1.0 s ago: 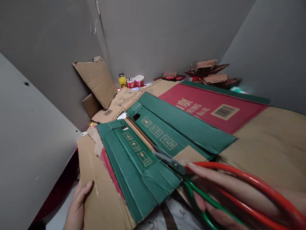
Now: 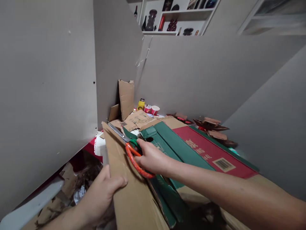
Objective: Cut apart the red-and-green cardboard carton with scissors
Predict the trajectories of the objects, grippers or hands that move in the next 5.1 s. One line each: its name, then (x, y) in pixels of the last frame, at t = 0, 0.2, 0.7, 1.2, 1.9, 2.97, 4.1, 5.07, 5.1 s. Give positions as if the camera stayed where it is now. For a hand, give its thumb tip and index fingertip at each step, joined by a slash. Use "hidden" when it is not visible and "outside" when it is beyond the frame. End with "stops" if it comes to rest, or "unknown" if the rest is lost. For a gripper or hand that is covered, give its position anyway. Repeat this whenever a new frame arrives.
scissors with orange and green handles: (131, 144) (138, 144) (137, 147) (131, 157) (134, 157) (223, 148) (214, 160) (209, 159) (208, 159)
red-and-green cardboard carton: (189, 153) (185, 152) (185, 155) (182, 156) (174, 155) (200, 155) (205, 162) stops
green and brown carton panel: (143, 182) (142, 178) (141, 186) (137, 188) (135, 188) (132, 165) (134, 177) (140, 166) (140, 165)
left hand: (130, 179)/(127, 169) (128, 180)/(129, 168) (132, 160)/(137, 165) (127, 172)/(127, 177) (125, 174)/(130, 172) (176, 209)/(175, 196) (164, 182)/(167, 170) (187, 214)/(182, 203) (187, 213)/(180, 204)
right hand: (135, 158)/(137, 152) (137, 157)/(139, 150) (131, 161)/(137, 153) (130, 170)/(132, 162) (127, 170)/(133, 162) (213, 148)/(214, 155) (207, 163)/(204, 159) (203, 163)/(205, 161) (203, 163)/(205, 161)

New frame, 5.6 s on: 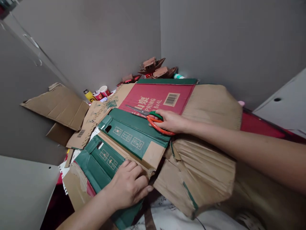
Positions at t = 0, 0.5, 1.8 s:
scissors with orange and green handles: (151, 118) (150, 117) (151, 189)
red-and-green cardboard carton: (149, 123) (150, 122) (139, 128)
green and brown carton panel: (98, 179) (101, 172) (88, 186)
left hand: (152, 188)/(144, 185) (135, 185)/(129, 189) (134, 183)/(133, 184)
right hand: (148, 124)/(154, 121) (148, 123)/(154, 121) (145, 173)/(159, 226)

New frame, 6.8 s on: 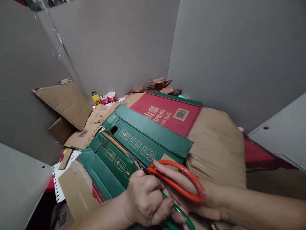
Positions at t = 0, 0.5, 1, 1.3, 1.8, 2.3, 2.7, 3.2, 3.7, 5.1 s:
scissors with orange and green handles: (155, 175) (155, 174) (154, 174) (145, 166) (144, 168) (151, 167) (152, 167) (161, 172) (156, 169) (148, 164)
red-and-green cardboard carton: (160, 131) (162, 130) (157, 131) (155, 130) (153, 132) (160, 128) (161, 126) (163, 127) (162, 125) (159, 132)
green and brown carton panel: (103, 179) (105, 179) (99, 184) (100, 185) (112, 194) (116, 191) (116, 195) (112, 202) (113, 198) (115, 200)
left hand: (168, 201)/(162, 206) (169, 204)/(163, 207) (171, 211)/(164, 211) (181, 217)/(167, 213) (100, 131)/(97, 129) (109, 132)/(106, 136) (106, 133)/(106, 134) (107, 132)/(103, 135) (106, 133)/(103, 135) (104, 146)/(105, 148)

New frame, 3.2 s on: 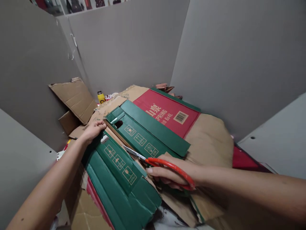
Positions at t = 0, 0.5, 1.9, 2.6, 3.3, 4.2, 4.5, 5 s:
scissors with orange and green handles: (151, 164) (148, 161) (141, 157) (137, 153) (140, 153) (136, 148) (136, 149) (133, 146)
green and brown carton panel: (108, 185) (109, 182) (110, 185) (113, 181) (112, 180) (112, 180) (108, 180) (108, 172)
left hand: (109, 127)/(105, 129) (108, 127)/(105, 129) (105, 139)/(105, 141) (111, 139)/(111, 144) (110, 137)/(110, 144) (110, 138)/(110, 145) (96, 124)/(94, 124) (106, 131)/(107, 132)
right hand: (146, 172)/(162, 181) (142, 153)/(153, 176) (135, 157)/(147, 167) (132, 143)/(143, 169) (135, 143)/(144, 171) (132, 154)/(139, 162) (139, 160)/(143, 165) (125, 140)/(135, 161)

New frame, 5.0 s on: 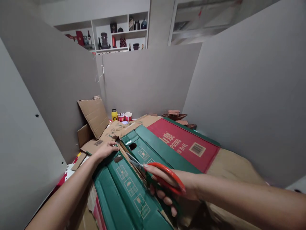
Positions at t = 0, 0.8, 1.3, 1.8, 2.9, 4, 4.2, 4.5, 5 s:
scissors with orange and green handles: (150, 172) (148, 176) (149, 174) (146, 175) (139, 176) (139, 165) (140, 165) (150, 154) (152, 154)
green and brown carton panel: (117, 198) (115, 200) (116, 207) (117, 210) (119, 217) (108, 217) (98, 210) (89, 140) (89, 122)
left hand: (120, 149)/(120, 149) (118, 151)/(118, 150) (119, 155)/(119, 154) (120, 157)/(120, 157) (118, 159)/(120, 147) (111, 156)/(113, 144) (100, 146)/(99, 134) (61, 103)/(57, 97) (67, 114)/(62, 106)
right hand: (142, 163)/(152, 192) (148, 185)/(157, 193) (140, 162)/(150, 193) (138, 174)/(155, 191) (131, 164)/(137, 191) (131, 158)/(139, 173) (133, 160)/(143, 176) (146, 147)/(150, 162) (147, 150)/(151, 160)

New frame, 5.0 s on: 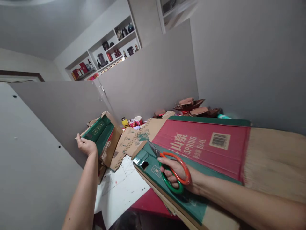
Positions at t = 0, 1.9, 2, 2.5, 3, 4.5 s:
scissors with orange and green handles: (164, 162) (179, 159) (179, 158) (183, 159) stops
green and brown carton panel: (101, 139) (97, 140) (97, 140) (97, 140) (97, 140) (92, 142)
brown cardboard sheet with printed text: (134, 138) (131, 141) (132, 139) (138, 140) (134, 142) (122, 151)
left hand: (82, 138)/(78, 133) (127, 149)/(123, 145) (127, 145)/(122, 141) (128, 136)/(125, 135) (125, 138)/(123, 138) (106, 127)/(104, 117)
right hand: (158, 158)/(162, 169) (177, 164)/(179, 161) (178, 164)/(178, 160) (181, 166)/(181, 161) stops

